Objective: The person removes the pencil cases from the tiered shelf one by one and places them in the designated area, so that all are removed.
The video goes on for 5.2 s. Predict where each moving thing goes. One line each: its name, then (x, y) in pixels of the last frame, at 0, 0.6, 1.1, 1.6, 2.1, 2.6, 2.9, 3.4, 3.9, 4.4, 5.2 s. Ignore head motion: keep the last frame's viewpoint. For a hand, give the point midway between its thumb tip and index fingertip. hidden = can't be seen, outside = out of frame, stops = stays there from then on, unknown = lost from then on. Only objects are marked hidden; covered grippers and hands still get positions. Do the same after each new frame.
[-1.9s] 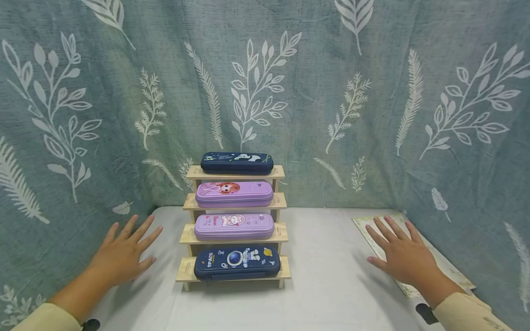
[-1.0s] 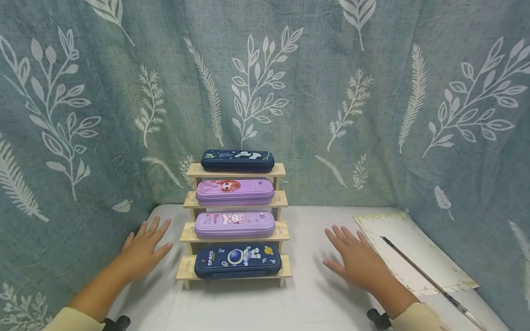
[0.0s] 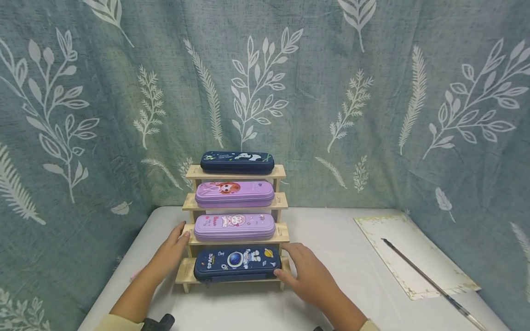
navy astronaut pencil case: (238, 262) (237, 262) (236, 262) (241, 266) (250, 271) (261, 270) (266, 272) (277, 272) (294, 265) (309, 264) (333, 267)
right hand: (283, 253) (269, 256) (267, 259) (271, 262) (278, 262) (289, 262) (294, 264) (305, 264) (321, 260) (336, 260) (358, 264)

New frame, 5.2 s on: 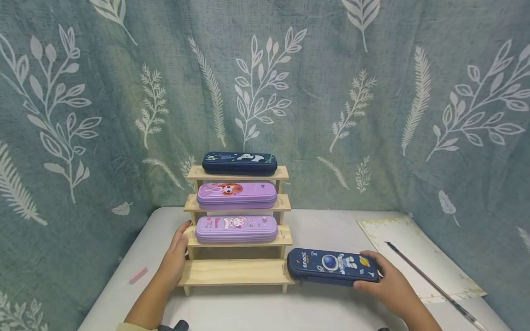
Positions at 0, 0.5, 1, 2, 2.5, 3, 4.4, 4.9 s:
navy astronaut pencil case: (334, 266) (342, 250) (335, 237) (324, 232) stops
right hand: (359, 263) (365, 248) (358, 235) (349, 231) (350, 231) (350, 222) (278, 217) (268, 216)

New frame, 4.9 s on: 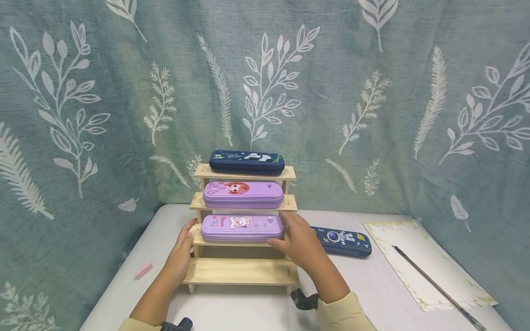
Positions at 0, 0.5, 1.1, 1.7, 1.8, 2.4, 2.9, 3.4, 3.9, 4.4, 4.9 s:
lilac bunny pencil case: (243, 227) (242, 227) (242, 227) (243, 231) (244, 233) (248, 241) (256, 246) (267, 249) (285, 248) (308, 244) (329, 241)
right hand: (278, 223) (273, 225) (272, 225) (274, 230) (275, 232) (282, 238) (290, 241) (300, 245) (317, 246) (338, 244) (359, 242)

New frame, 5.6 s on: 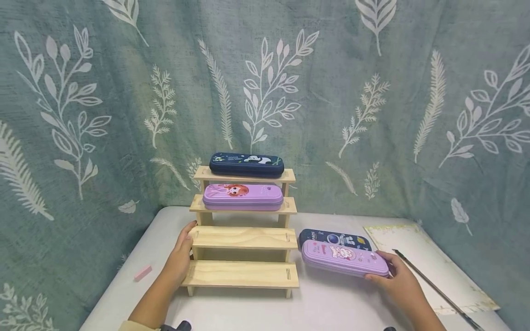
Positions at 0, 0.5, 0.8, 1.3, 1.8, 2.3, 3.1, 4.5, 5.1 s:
right hand: (372, 259) (369, 267) (369, 267) (370, 264) (371, 263) (371, 263) (357, 245) (274, 195) (267, 193)

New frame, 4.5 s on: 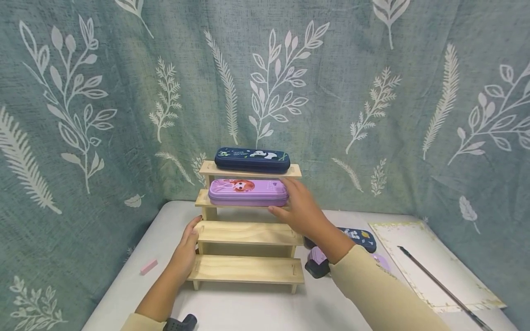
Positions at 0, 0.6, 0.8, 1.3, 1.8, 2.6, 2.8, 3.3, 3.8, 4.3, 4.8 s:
purple pencil case with red-haired girl: (248, 191) (248, 191) (248, 191) (248, 191) (248, 191) (249, 194) (251, 195) (254, 203) (261, 211) (271, 218) (287, 226)
right hand: (280, 192) (273, 189) (273, 189) (271, 188) (273, 190) (274, 192) (276, 193) (282, 201) (289, 208) (298, 216) (314, 226)

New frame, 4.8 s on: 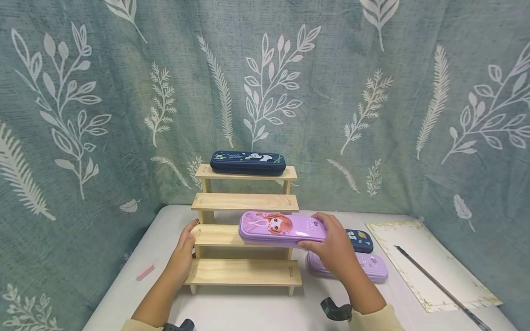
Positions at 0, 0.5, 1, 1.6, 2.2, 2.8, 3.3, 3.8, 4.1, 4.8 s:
purple pencil case with red-haired girl: (283, 228) (302, 239) (319, 246) (340, 254) (353, 271) (353, 282) (354, 284) stops
right hand: (310, 227) (327, 238) (342, 244) (364, 255) (376, 271) (377, 279) (378, 282) stops

